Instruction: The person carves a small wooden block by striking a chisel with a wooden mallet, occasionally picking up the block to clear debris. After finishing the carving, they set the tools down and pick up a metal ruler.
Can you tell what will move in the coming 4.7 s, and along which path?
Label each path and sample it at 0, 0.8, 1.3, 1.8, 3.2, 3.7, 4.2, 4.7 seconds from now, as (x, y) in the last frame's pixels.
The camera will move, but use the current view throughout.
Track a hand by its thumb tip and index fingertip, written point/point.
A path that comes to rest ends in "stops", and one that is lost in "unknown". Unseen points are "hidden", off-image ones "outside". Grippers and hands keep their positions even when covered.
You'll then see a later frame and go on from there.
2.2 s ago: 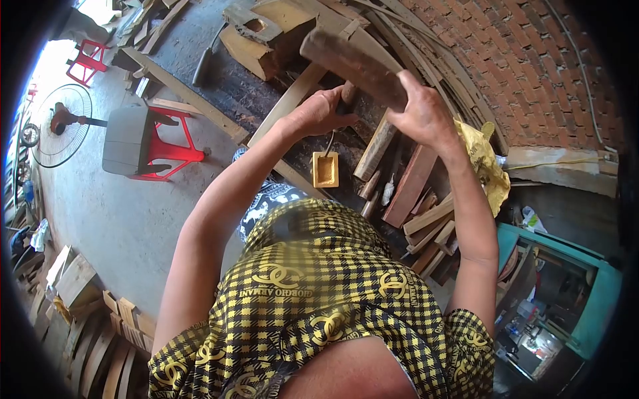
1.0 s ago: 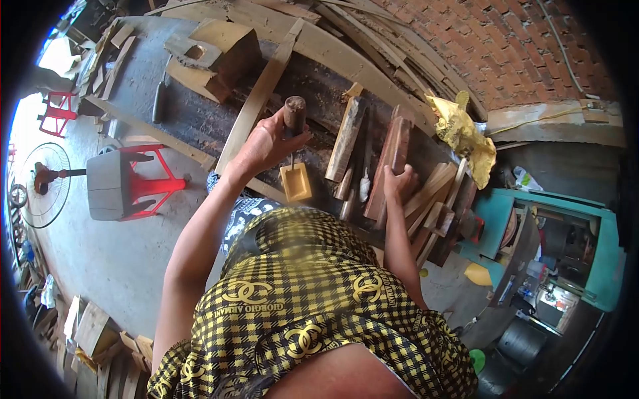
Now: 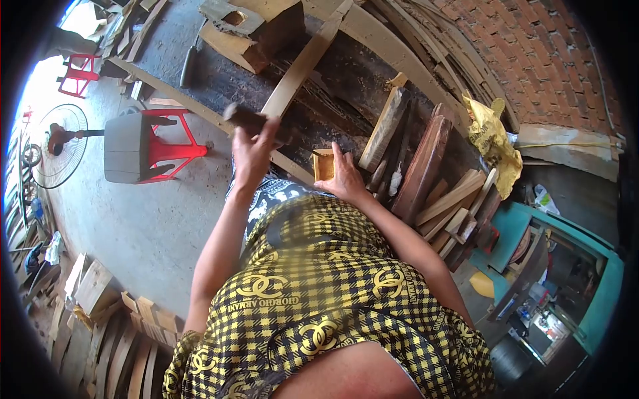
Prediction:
wooden-handled chisel: (262, 126) (216, 148) (217, 150) (255, 128) (311, 100) (315, 102) (326, 101) (332, 102)
small hollowed yellow wooden block: (326, 166) (352, 105) (344, 134) (329, 150) stops
left hand: (274, 119)/(264, 118) (192, 142)/(194, 137) (197, 143)/(197, 138) (267, 124)/(263, 115) (328, 108)/(329, 101) (332, 112)/(331, 102) (341, 113)/(341, 103) (345, 114)/(343, 101)
right hand: (316, 187)/(337, 139) (335, 131)/(366, 95) (342, 152)/(357, 119) (333, 169)/(335, 127) (334, 169)/(334, 129) (334, 169)/(333, 129) (342, 168)/(349, 129) (423, 175)/(442, 171)

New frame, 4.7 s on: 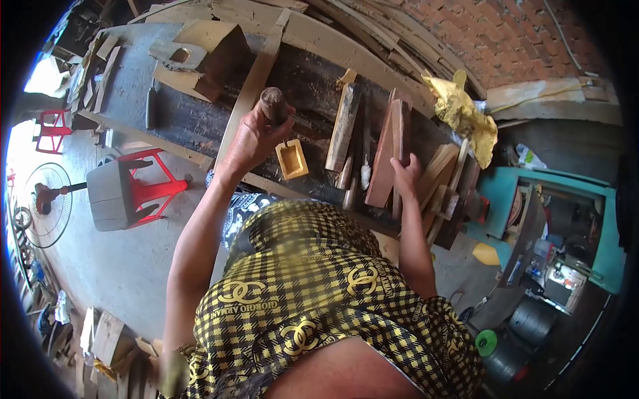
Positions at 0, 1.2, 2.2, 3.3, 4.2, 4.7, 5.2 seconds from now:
dark wooden mallet: (400, 150) (277, 75) (287, 69) (296, 83) (289, 84) stops
wooden-handled chisel: (277, 113) (284, 111) (289, 106) stops
left hand: (291, 121)/(287, 109) (296, 123)/(288, 106) (303, 116)/(295, 101) (303, 127)/(300, 101) (299, 124)/(292, 108) (298, 121)/(291, 107) (301, 121)/(293, 100)
right hand: (390, 161)/(409, 153) (326, 96)/(301, 40) (331, 95)/(303, 42) (341, 105)/(316, 51) (337, 102)/(299, 55) stops

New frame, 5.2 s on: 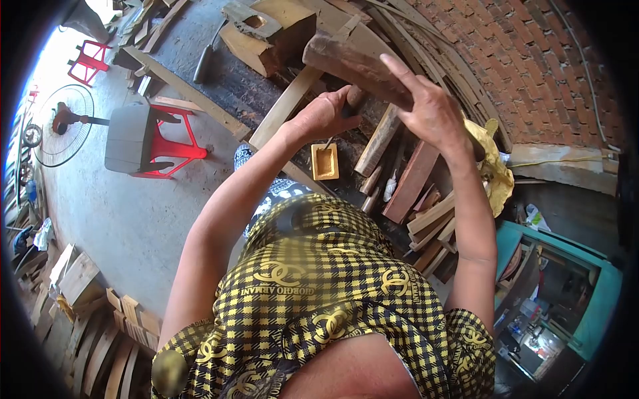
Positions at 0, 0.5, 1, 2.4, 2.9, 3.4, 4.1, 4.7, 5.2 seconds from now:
dark wooden mallet: (375, 76) (387, 83) (330, 142) (330, 136) (329, 135) (349, 120) (391, 55) (376, 68) (371, 69)
wooden-handled chisel: (350, 106) (342, 102) (274, 115) (305, 113) (309, 111) (317, 116) (320, 119) (314, 113) (314, 115)
left hand: (359, 118)/(356, 97) (353, 119)/(348, 97) (286, 107)/(284, 107) (318, 120)/(316, 111) (322, 122)/(320, 112) (329, 128)/(327, 117) (332, 131)/(325, 113) (328, 122)/(325, 113) (326, 125)/(326, 115)
right hand: (397, 107)/(385, 55) (385, 119)/(393, 74) (332, 164)/(345, 148) (331, 158)/(344, 142) (330, 158)/(343, 143) (346, 140)/(362, 127) (394, 98)/(408, 58) (386, 113)/(400, 77) (383, 115)/(396, 79)

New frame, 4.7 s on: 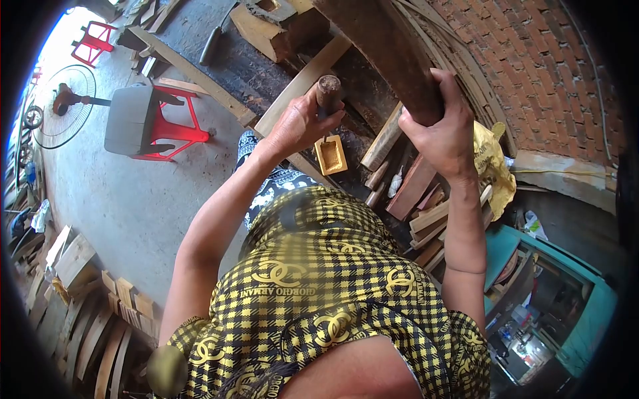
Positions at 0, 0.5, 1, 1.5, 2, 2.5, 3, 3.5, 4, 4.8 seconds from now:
dark wooden mallet: (397, 62) (392, 63) (390, 66) (406, 61) (357, 93) (356, 68) (357, 62) (395, 41) (409, 61) (385, 101)
wooden-handled chisel: (326, 103) (326, 104) (325, 103) (330, 105) (329, 110) (333, 102) (326, 90) (347, 109) (357, 111) (355, 125)
left hand: (340, 113)/(337, 104) (338, 116)/(338, 105) (340, 114)/(338, 103) (342, 116)/(340, 105) (346, 116)/(344, 101) (348, 113)/(341, 94) (342, 99)/(335, 82) (359, 124)/(351, 108) (370, 128)/(364, 114) (366, 137)/(364, 125)
right hand: (404, 110)/(422, 74) (401, 111)/(418, 76) (398, 113)/(415, 78) (406, 109)/(424, 75) (383, 122)/(390, 88) (386, 93)/(389, 66) (382, 88)/(387, 59) (398, 71)/(406, 42) (415, 92)/(430, 61) (407, 132)/(417, 98)

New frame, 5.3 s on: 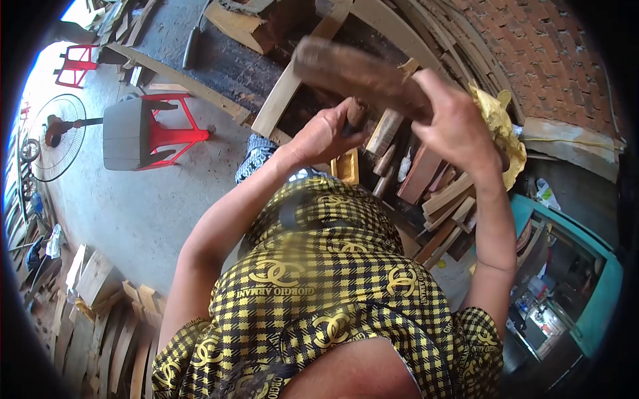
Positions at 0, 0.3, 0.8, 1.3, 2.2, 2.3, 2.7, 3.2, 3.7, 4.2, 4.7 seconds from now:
dark wooden mallet: (379, 84) (464, 76) (435, 74) (430, 74) (444, 71) (409, 66) (378, 87) (365, 91) (446, 43) (423, 34) (435, 58)
left hand: (365, 135)/(359, 121) (369, 128)/(364, 115) (362, 127)/(358, 114) (363, 127)/(354, 111) (361, 126)/(353, 107) (362, 127)/(354, 106) (360, 128)/(358, 112) (355, 133)/(355, 98) (360, 132)/(356, 105) (361, 131)/(358, 105) (368, 133)/(362, 117)
right hand: (411, 114)/(418, 89) (456, 109)/(470, 71) (437, 115)/(452, 84) (436, 116)/(449, 85) (424, 106)/(448, 64) (414, 108)/(434, 68) (409, 123)/(416, 85) (404, 126)/(405, 92) (444, 107)/(454, 70) (442, 99)/(449, 54) (448, 110)/(460, 69)

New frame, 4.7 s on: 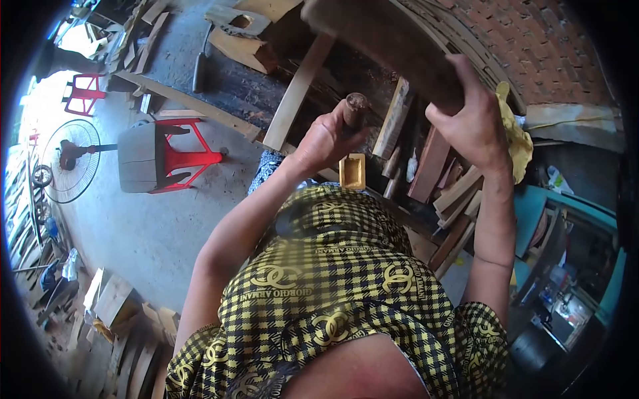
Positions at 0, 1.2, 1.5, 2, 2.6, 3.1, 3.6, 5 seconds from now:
dark wooden mallet: (407, 52) (446, 136) (444, 149) stops
wooden-handled chisel: (352, 120) (350, 122) (351, 121) (353, 123) (261, 130) (262, 141) (261, 140) (344, 119)
small hollowed yellow wooden block: (351, 171) (351, 171) (351, 171) (353, 171) (354, 166) (371, 106) (362, 114) (363, 125)
left hand: (369, 134)/(362, 120) (361, 136)/(357, 123) (365, 135)/(359, 123) (365, 137)/(361, 124) (257, 127)/(250, 113) (255, 135)/(249, 124) (254, 134)/(248, 124) (357, 118)/(351, 109)
right hand: (434, 99)/(438, 60) (431, 144)/(451, 145) (434, 144)/(450, 152) (366, 170)/(370, 151) (363, 157)/(368, 147) (378, 108)/(387, 97) (368, 126)/(370, 110) (354, 142)/(369, 126)

